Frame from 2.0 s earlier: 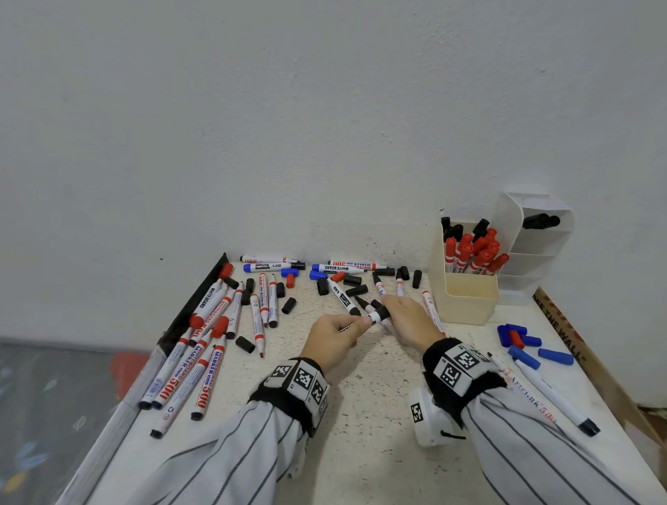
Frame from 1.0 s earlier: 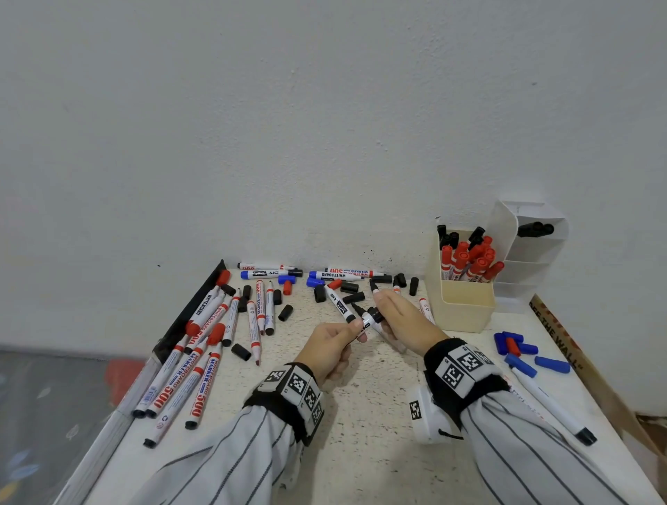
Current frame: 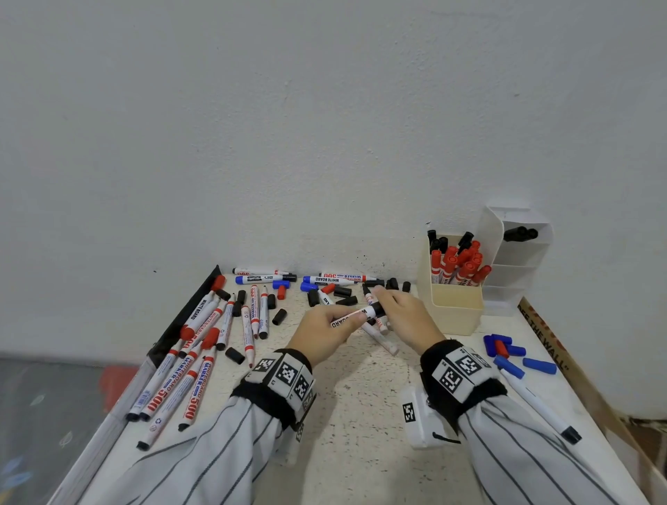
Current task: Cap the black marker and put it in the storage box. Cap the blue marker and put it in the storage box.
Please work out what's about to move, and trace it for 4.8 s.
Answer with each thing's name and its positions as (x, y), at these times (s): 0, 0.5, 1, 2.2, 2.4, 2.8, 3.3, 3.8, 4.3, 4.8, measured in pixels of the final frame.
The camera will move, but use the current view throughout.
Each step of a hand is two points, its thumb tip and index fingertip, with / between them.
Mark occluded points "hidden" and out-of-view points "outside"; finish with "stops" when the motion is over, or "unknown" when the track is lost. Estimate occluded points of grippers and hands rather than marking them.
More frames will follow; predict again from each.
black whiteboard marker: (353, 317) (374, 305) (371, 304) (547, 195) (599, 198) (547, 228) (526, 235) hidden hidden hidden
black whiteboard marker: (325, 299) (325, 299) (325, 299) (325, 299) (342, 304) (335, 301) (323, 299) (298, 303) (255, 322) (241, 320)
left hand: (363, 312)/(368, 320) (375, 298)/(379, 321) (375, 305)/(374, 325) (357, 316)/(351, 304) (342, 320)/(342, 303) (337, 310)/(334, 306) (323, 318)/(311, 303) (293, 315)/(292, 321) (274, 320)/(274, 322) (253, 320)/(263, 326)
right hand: (374, 284)/(379, 314) (394, 281)/(400, 297) (384, 264)/(395, 283) (568, 157)/(579, 158) (627, 166)/(626, 164) (560, 215)/(566, 210) (541, 239)/(533, 226) (492, 213)/(484, 206) (354, 321)/(349, 327) (308, 311)/(295, 291)

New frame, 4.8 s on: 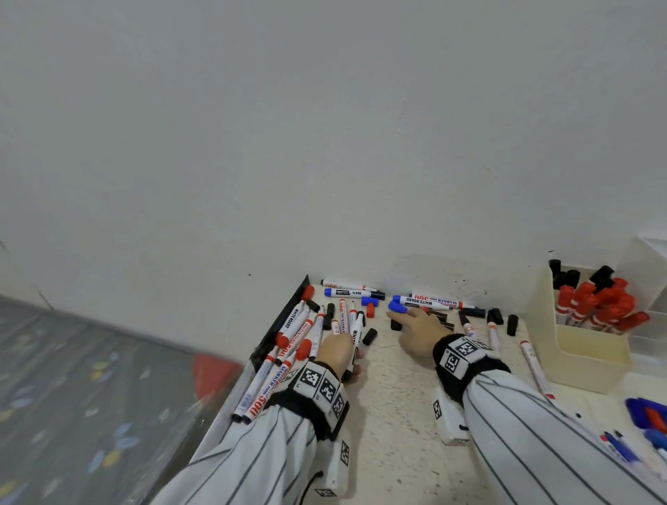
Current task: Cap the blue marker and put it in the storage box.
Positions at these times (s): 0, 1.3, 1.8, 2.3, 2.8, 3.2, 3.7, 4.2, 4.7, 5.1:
black whiteboard marker: (353, 344) (409, 354) (429, 369) (438, 374) (454, 377) (456, 378) (453, 375) (460, 380) (461, 379) (446, 374)
black marker cap: (396, 325) (421, 329) (438, 353) (444, 355) (456, 360) (456, 360) (454, 358) (457, 362) (456, 362) (450, 356)
left hand: (349, 338)/(356, 345) (414, 357)/(406, 347) (430, 368)/(429, 362) (439, 366)/(442, 377) (456, 373)/(457, 379) (458, 373)/(460, 380) (455, 368)/(457, 389) (457, 369)/(463, 396) (458, 369)/(463, 396) (453, 366)/(456, 383)
right hand: (403, 336)/(388, 312) (433, 335)/(421, 320) (442, 333)/(442, 345) (452, 348)/(444, 337) (461, 345)/(458, 348) (462, 340)/(467, 361) stops

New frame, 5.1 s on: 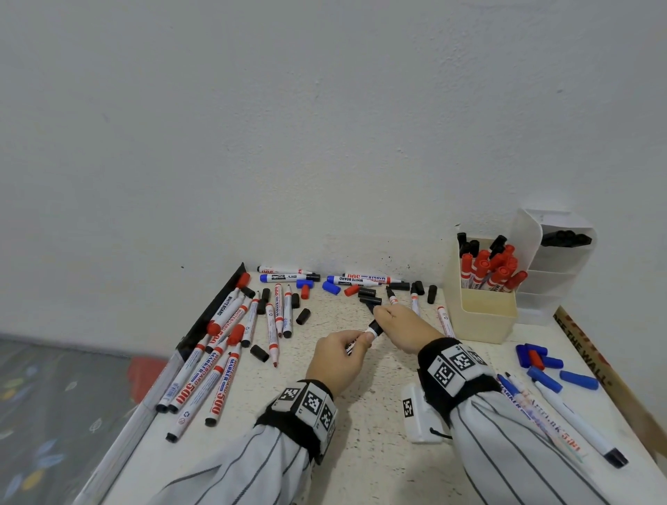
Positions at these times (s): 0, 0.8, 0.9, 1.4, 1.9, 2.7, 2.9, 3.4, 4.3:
black whiteboard marker: (361, 338) (366, 345) (367, 344) (384, 322) (599, 212) (607, 232) (583, 238) (561, 238) (553, 237)
black marker cap: (376, 327) (388, 339) (389, 338) (407, 310) (658, 201) (622, 230) (595, 236) (571, 238) (560, 238)
red whiteboard marker: (273, 335) (273, 335) (273, 335) (273, 335) (273, 335) (273, 335) (273, 335) (273, 335) (261, 302)
left hand: (370, 332)/(373, 346) (385, 341)/(375, 347) (386, 341)/(377, 348) (360, 317)/(367, 328) (286, 328)/(270, 325) (287, 321)/(266, 310) (286, 321)/(264, 309) (285, 327)/(264, 316) (264, 302)/(253, 293)
right hand: (380, 310)/(385, 326) (370, 323)/(387, 341) (375, 319)/(392, 343) (401, 300)/(402, 300) (642, 197)/(652, 184) (617, 230)/(626, 220) (600, 244)/(599, 229) (573, 244)/(559, 223) (555, 243)/(553, 230)

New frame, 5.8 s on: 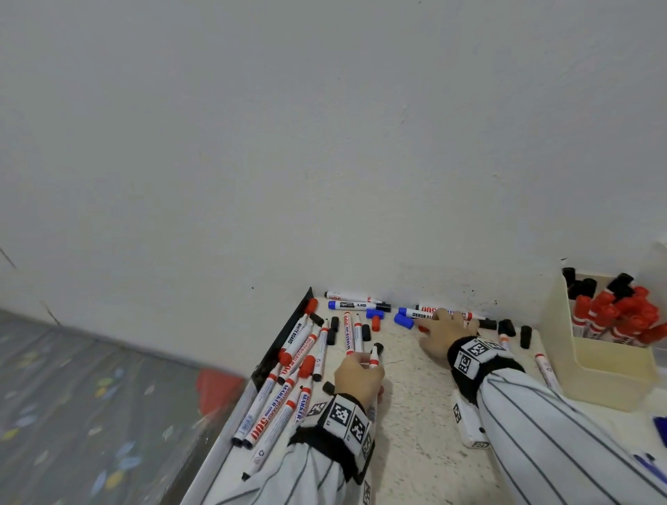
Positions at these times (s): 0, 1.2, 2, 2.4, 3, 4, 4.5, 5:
red whiteboard marker: (373, 364) (418, 373) (446, 389) (443, 386) (459, 357) (609, 304) outside (613, 315)
red marker cap: (423, 328) (443, 354) (470, 379) (456, 378) (490, 333) (634, 266) outside (625, 296)
white marker with red label: hidden (326, 488) (326, 488) (326, 488) (326, 488) (326, 488) (343, 452) (356, 486)
left hand: (375, 364)/(368, 351) (428, 379)/(423, 362) (458, 397)/(450, 392) (451, 381)/(450, 413) (435, 375)/(446, 379) (313, 396)/(301, 392) (333, 389)/(318, 402) (332, 385)/(325, 393)
right hand: (424, 338)/(417, 319) (444, 358)/(433, 350) (458, 350)/(476, 386) (445, 349)/(466, 384) (492, 311)/(483, 320) (640, 264)/(626, 259) outside (623, 290)/(629, 285)

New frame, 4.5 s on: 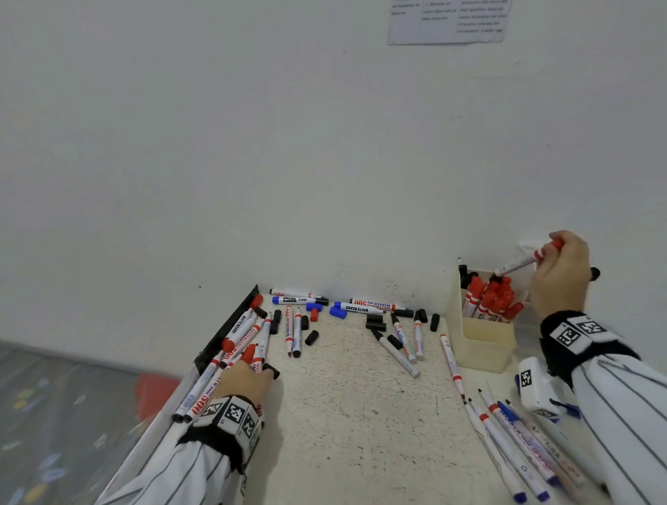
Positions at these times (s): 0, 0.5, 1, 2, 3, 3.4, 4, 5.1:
red whiteboard marker: (526, 260) (485, 298) (465, 298) hidden hidden hidden hidden hidden
red marker cap: (554, 246) (490, 282) (468, 284) hidden hidden hidden hidden hidden
white marker with red label: (256, 370) (264, 390) (253, 386) (234, 358) (286, 356) (305, 359) (443, 278) (466, 284)
black marker cap: (312, 337) (312, 337) (312, 337) (321, 336) (328, 340) (336, 340) (463, 256) (478, 272)
white marker with red label: (218, 397) (218, 397) (218, 397) (218, 397) (218, 397) (218, 397) (230, 371) (303, 352)
left hand: (270, 368)/(256, 380) (269, 364)/(263, 372) (268, 362)/(266, 369) (274, 364)/(272, 364) (318, 348)/(318, 358) (331, 341)/(326, 370) (260, 381)/(248, 373) (299, 348)/(290, 336)
right hand: (554, 247)/(551, 238) (488, 278)/(493, 274) (475, 286)/(463, 284) (320, 343)/(318, 337) (322, 318)/(337, 344) (328, 319)/(338, 342) (454, 255)/(452, 252) (472, 268)/(470, 277)

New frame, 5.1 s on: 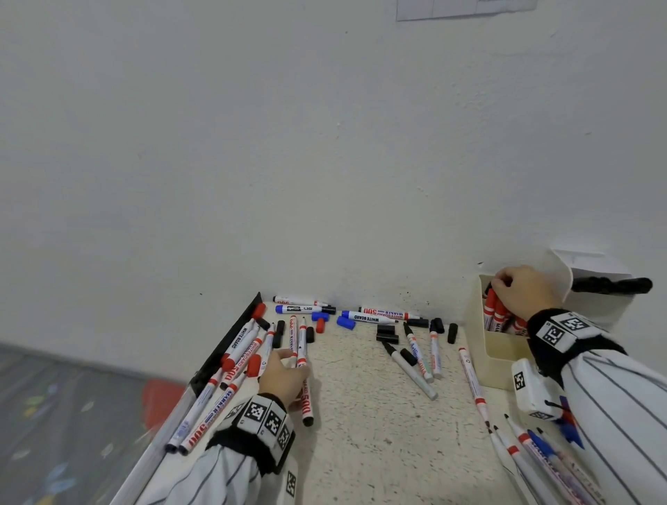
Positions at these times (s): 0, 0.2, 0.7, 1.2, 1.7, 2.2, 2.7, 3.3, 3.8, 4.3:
white marker with red label: (304, 383) (310, 383) (327, 363) (330, 384) (339, 384) (354, 388) (358, 367) (361, 358) (356, 354) (487, 268)
black marker cap: (409, 357) (409, 357) (409, 357) (403, 353) (408, 334) (400, 340) (382, 345) (374, 344) (365, 341) (515, 239)
left hand: (304, 366)/(294, 352) (311, 366)/(302, 349) (327, 361)/(327, 352) (334, 366)/(330, 355) (343, 366)/(336, 354) (359, 374)/(363, 365) (362, 368)/(370, 358) (361, 355)/(369, 367) (358, 345)/(370, 363) (382, 391)/(387, 380)
right hand: (497, 277)/(495, 286) (486, 254)/(486, 259) (414, 366)/(401, 351) (407, 351)/(395, 348) (407, 338)/(402, 336) (405, 342)/(392, 338) (382, 348)/(372, 341) (368, 322)/(384, 349) (355, 324)/(362, 343) (506, 238)/(502, 235)

